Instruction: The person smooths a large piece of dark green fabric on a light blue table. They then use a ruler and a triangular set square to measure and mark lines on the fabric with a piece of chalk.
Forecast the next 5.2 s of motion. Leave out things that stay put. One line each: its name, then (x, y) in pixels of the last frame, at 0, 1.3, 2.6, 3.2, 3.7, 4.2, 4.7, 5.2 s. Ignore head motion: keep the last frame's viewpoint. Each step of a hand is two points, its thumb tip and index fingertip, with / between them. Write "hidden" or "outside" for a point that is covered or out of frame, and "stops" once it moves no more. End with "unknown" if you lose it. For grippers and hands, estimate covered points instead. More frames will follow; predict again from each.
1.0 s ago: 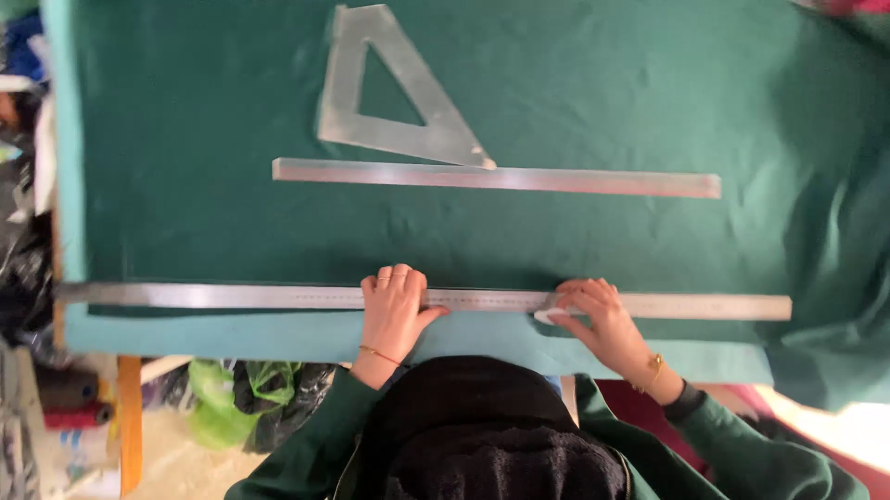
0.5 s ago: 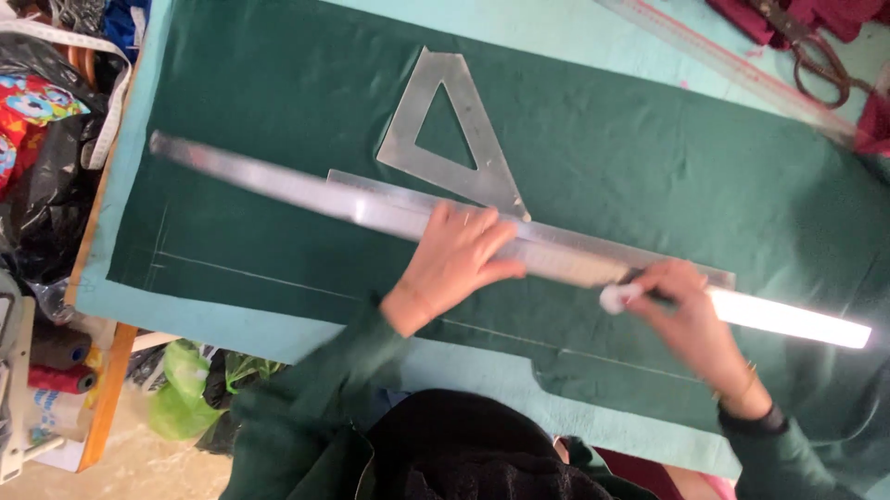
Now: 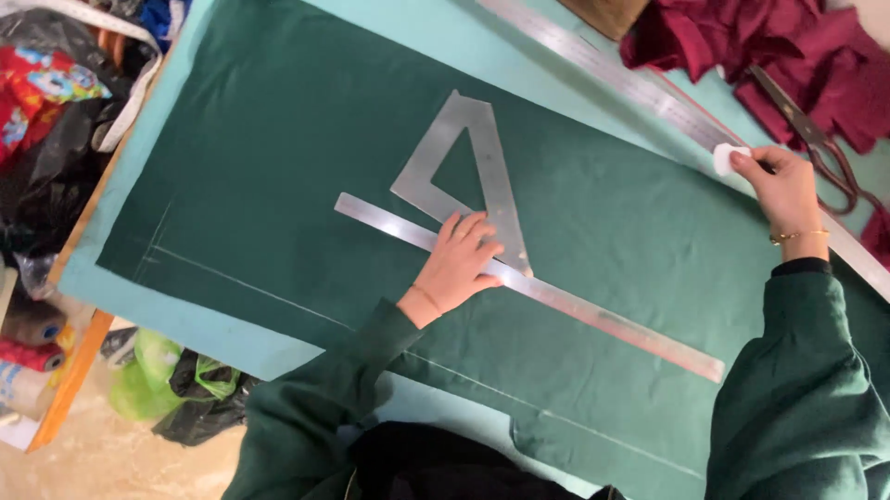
long metal ruler: (702, 128) (375, 27) stops
short metal ruler: (526, 285) (668, 159) (523, 85) (523, 85) (523, 85) hidden hidden hidden
triangular metal set square: (466, 181) (473, 183) (225, 214) (215, 206) (181, 196) (176, 198) (174, 196) (166, 193)
white tailor's chalk: (729, 160) (701, 237) (270, 250) (249, 242) (211, 248) (207, 253) (210, 246) (210, 238)
left hand: (503, 278)/(495, 253) (434, 171)/(405, 159) (158, 227)/(125, 214) (147, 227)/(145, 224) (120, 244)/(122, 222) (129, 231)/(132, 217) (131, 229)/(129, 216) (127, 226)/(123, 213)
right hand: (732, 157)/(736, 163) (702, 238)/(710, 240) (266, 250)/(284, 255) (243, 242)/(263, 249) (209, 249)/(224, 250) (207, 252)/(221, 254) (207, 244)/(221, 248) (206, 233)/(219, 240)

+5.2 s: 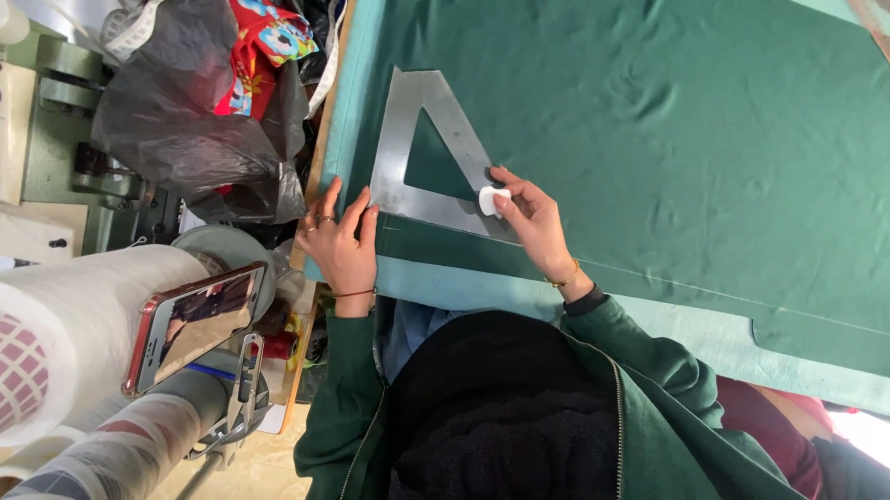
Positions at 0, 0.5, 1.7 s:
white tailor's chalk: (492, 201) (516, 191) (493, 201)
left hand: (374, 205)/(368, 191) (357, 199)/(344, 187) (376, 229)/(366, 202)
right hand: (493, 197)/(496, 202) (520, 188)/(520, 193) (493, 199)/(498, 201)

